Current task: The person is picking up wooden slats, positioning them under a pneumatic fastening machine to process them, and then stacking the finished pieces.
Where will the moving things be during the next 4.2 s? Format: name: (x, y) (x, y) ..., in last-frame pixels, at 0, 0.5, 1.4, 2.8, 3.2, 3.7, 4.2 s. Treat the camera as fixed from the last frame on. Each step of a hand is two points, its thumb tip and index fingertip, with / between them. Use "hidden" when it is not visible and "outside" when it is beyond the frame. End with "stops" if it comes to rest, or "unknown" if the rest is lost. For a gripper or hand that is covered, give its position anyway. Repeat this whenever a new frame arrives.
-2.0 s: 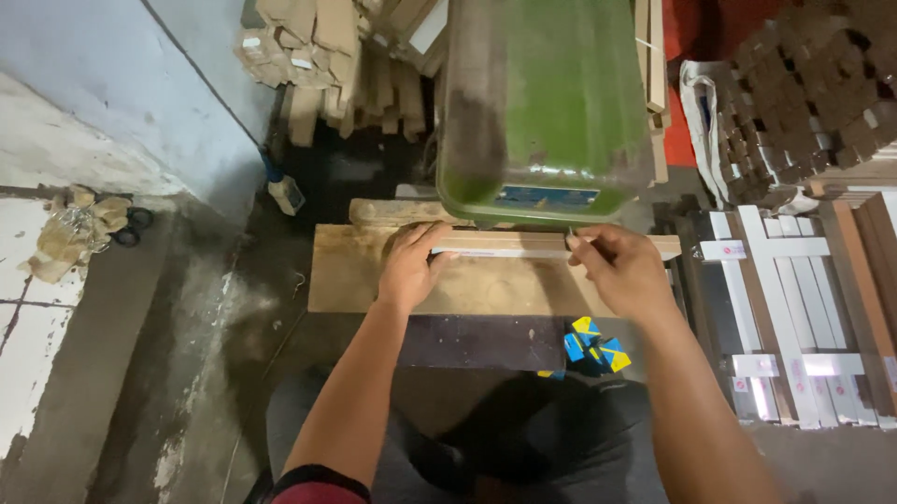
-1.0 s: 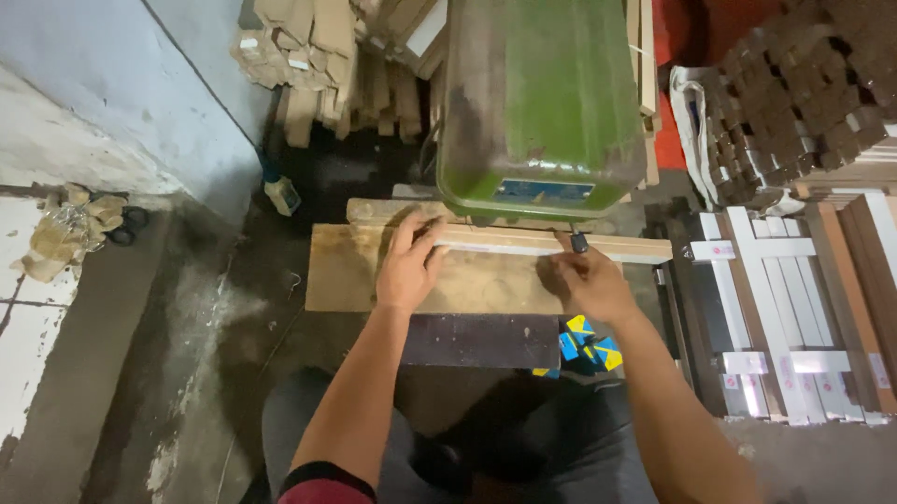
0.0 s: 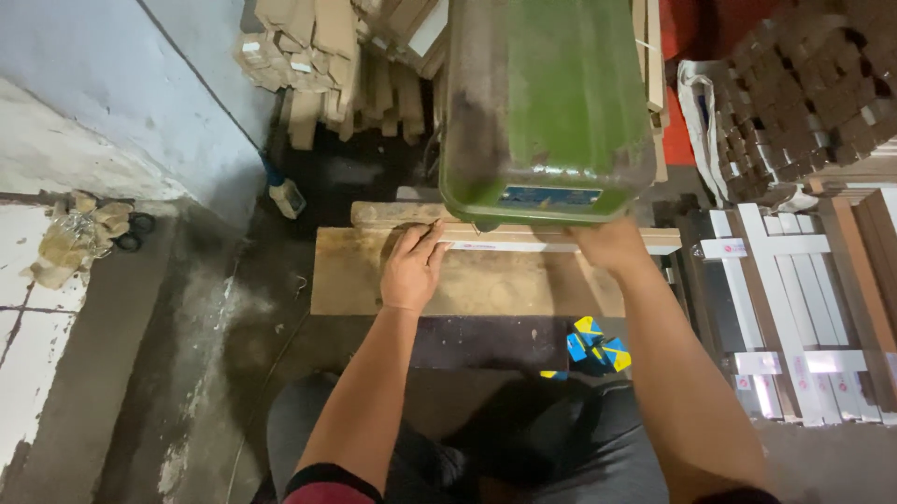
pale wooden slat bundle with white edge: (552, 239) (554, 239) (444, 264) (398, 244) stops
machine feed handle with black knobs: (580, 230) (574, 240) (583, 242) (583, 242) (586, 243) (594, 227) (589, 247)
left hand: (445, 245)/(442, 226) (445, 247)/(442, 230) (321, 269)/(317, 252) (467, 252)/(466, 228) stops
right hand: (567, 235)/(570, 258) (581, 234)/(570, 243) (551, 289)/(549, 260) (512, 262)/(524, 231) (597, 247)/(587, 246) (565, 212)/(578, 185) (597, 241)/(583, 257)

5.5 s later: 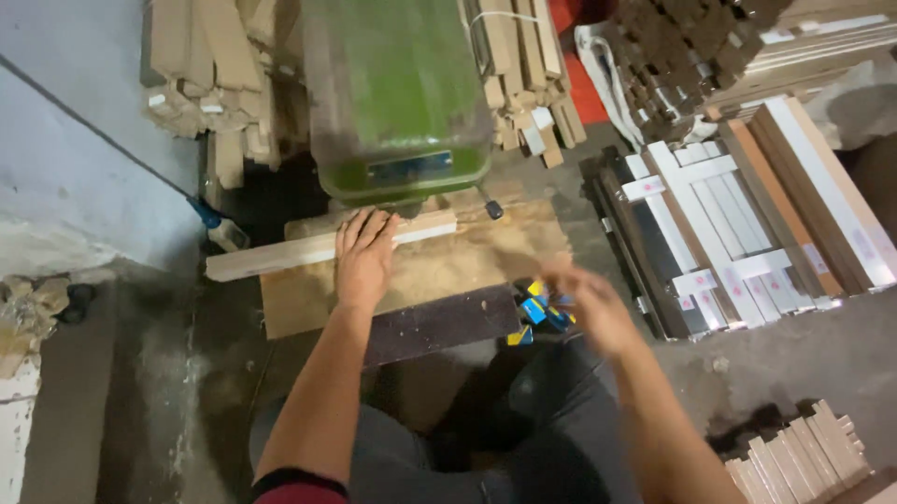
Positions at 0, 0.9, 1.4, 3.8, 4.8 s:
pale wooden slat bundle with white edge: (332, 246) (401, 316) (673, 402) hidden hidden
orange slat bundle with sticker: (783, 210) (783, 210) (783, 210) (856, 198) (738, 263)
left hand: (395, 241)/(395, 217) (437, 323)/(449, 312) (667, 474)/(712, 475) (470, 334)/(470, 327) (523, 357)/(518, 332)
right hand: (567, 284)/(547, 271) (521, 389)/(533, 342) outside/(738, 491) (843, 266)/(817, 288) (629, 348)/(631, 323)

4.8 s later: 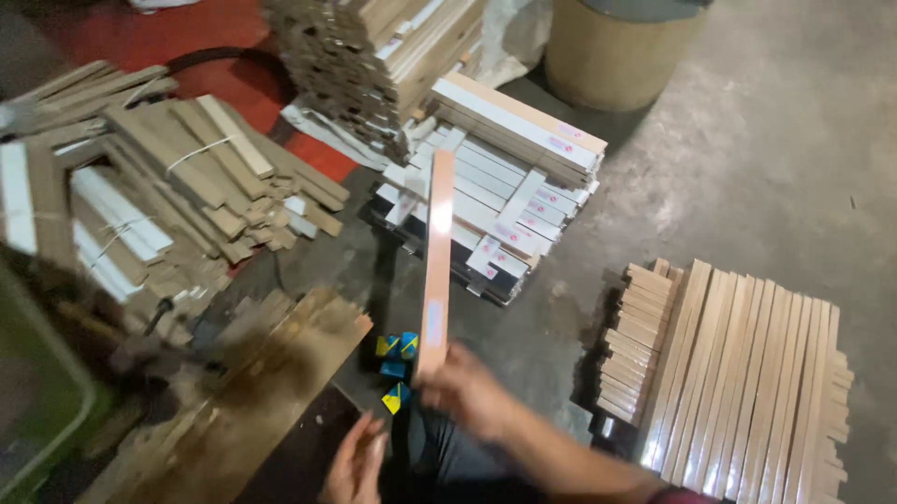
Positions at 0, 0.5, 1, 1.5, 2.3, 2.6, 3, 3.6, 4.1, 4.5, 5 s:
orange slat bundle with sticker: (437, 263) (358, 501) (334, 474) (242, 409) (222, 404) (220, 405) (237, 393) (212, 411) stops
machine feed handle with black knobs: hidden hidden (252, 353) (252, 353) (252, 353) (252, 353) (252, 353) (249, 341) (222, 314) (126, 354) (160, 372)
left hand: (377, 443)/(368, 418) outside outside outside outside outside (156, 481)/(149, 473) (206, 458)/(192, 438) (206, 458)/(195, 439) (215, 455)/(196, 435) (216, 455)/(181, 433)
right hand: (427, 382)/(427, 351) (384, 449)/(385, 447) (363, 379)/(384, 350) (302, 331)/(322, 318) (301, 316)/(309, 314) (306, 313)/(311, 316) (299, 314)/(307, 310) (231, 351)/(244, 358) (98, 273)/(95, 278) (73, 333)/(69, 316) (168, 394)/(154, 383)

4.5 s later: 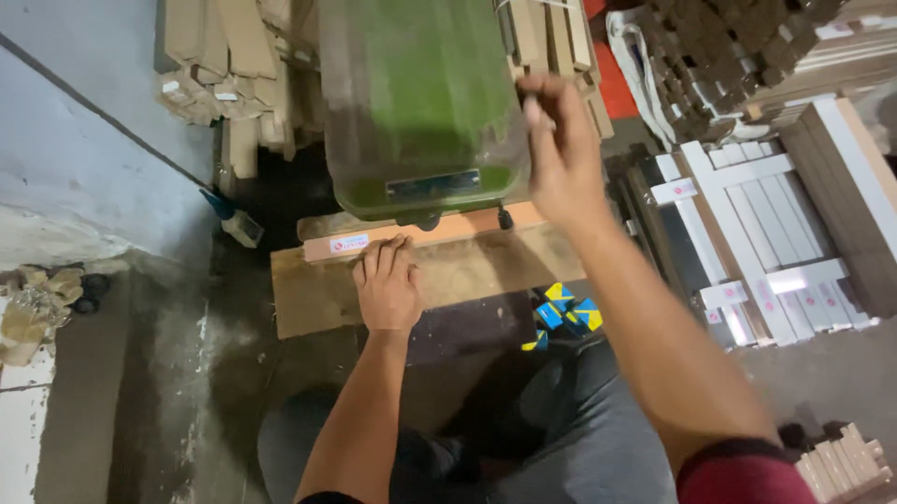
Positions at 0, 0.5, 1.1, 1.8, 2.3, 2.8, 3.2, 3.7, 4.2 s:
orange slat bundle with sticker: (428, 231) (431, 231) (431, 232) (429, 233) (430, 231) (462, 228) (483, 223) stops
machine feed handle with black knobs: (524, 154) (528, 190) (540, 137) (532, 174) (523, 215) (523, 215) (523, 215) (523, 215) (515, 210)
left hand: (412, 268)/(410, 241) (418, 269)/(415, 234) (419, 266)/(419, 234) (416, 267)/(418, 240) (366, 257)/(353, 239) (344, 256)/(342, 256) (374, 249)/(367, 245) (368, 248)/(359, 245) (416, 260)/(415, 234)
right hand: (536, 108)/(525, 87) (535, 216)/(526, 197) (538, 138)/(541, 124) (525, 192)/(515, 177) (554, 215)/(558, 220) (582, 211)/(583, 214) (597, 210)/(601, 212) (592, 207)/(602, 203) (509, 217)/(507, 224)

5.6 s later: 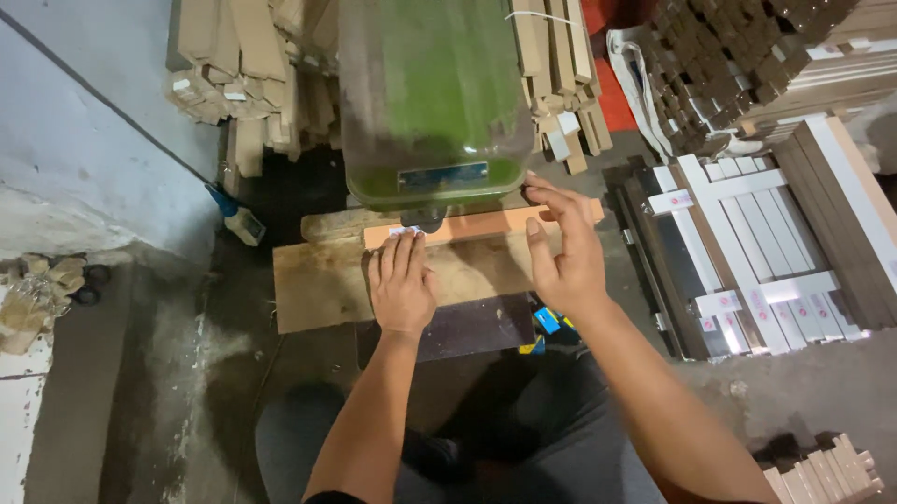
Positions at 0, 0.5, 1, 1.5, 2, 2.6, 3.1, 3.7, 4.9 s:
orange slat bundle with sticker: (485, 224) (485, 224) (482, 226) (480, 222) (488, 225) (534, 218) stops
machine feed handle with black knobs: (528, 189) (534, 177) (515, 218) (522, 218) (522, 218) (522, 218) (522, 218) (521, 209) (527, 187)
left hand: (422, 266)/(421, 234) (426, 268)/(423, 234) (426, 268)/(421, 235) (419, 266)/(419, 236) (373, 249)/(375, 248) (416, 239)/(415, 235) stops
right hand: (535, 218)/(528, 194) (535, 191)/(531, 179) (526, 83)/(518, 67) (556, 210)/(554, 208) (605, 206)/(606, 210) (637, 211)/(641, 211) (638, 211)/(653, 207) (502, 218)/(510, 225) (533, 213)/(525, 191)

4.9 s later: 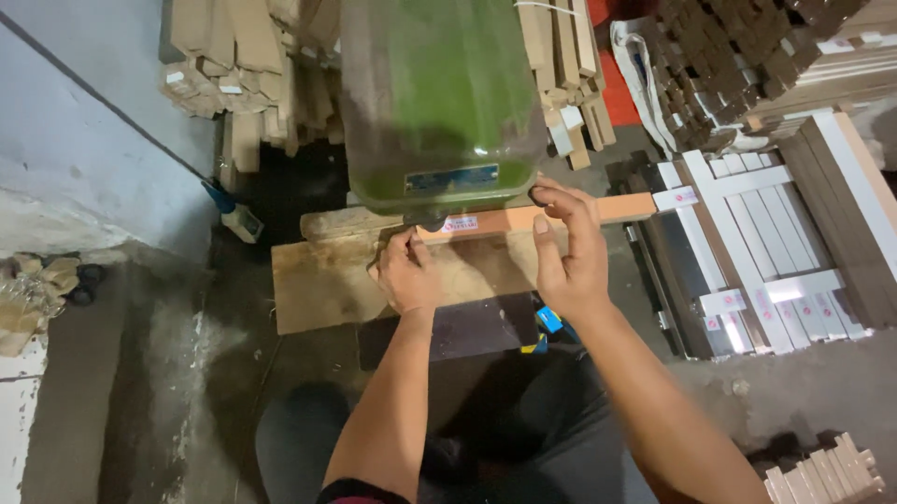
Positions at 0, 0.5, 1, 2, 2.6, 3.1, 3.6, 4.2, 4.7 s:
orange slat bundle with sticker: (535, 217) (538, 220) (536, 217) (532, 222) (381, 247) (373, 240) stops
machine feed handle with black knobs: (537, 192) (540, 180) (519, 218) (523, 219) (523, 219) (523, 219) (523, 219) (542, 196) (519, 219)
left hand: (416, 239)/(413, 235) (419, 234)/(414, 242) (417, 239)/(414, 246) (409, 243)/(407, 242) (250, 277)/(246, 278) (241, 265)/(235, 268) (420, 257)/(412, 235) stops
right hand: (544, 219)/(536, 196) (546, 190)/(539, 176) (542, 73)/(537, 77) (643, 210)/(640, 221) (502, 236)/(501, 240) (498, 230)/(498, 233) (549, 216)/(533, 226) (474, 123)/(469, 135) (547, 79)/(537, 63)

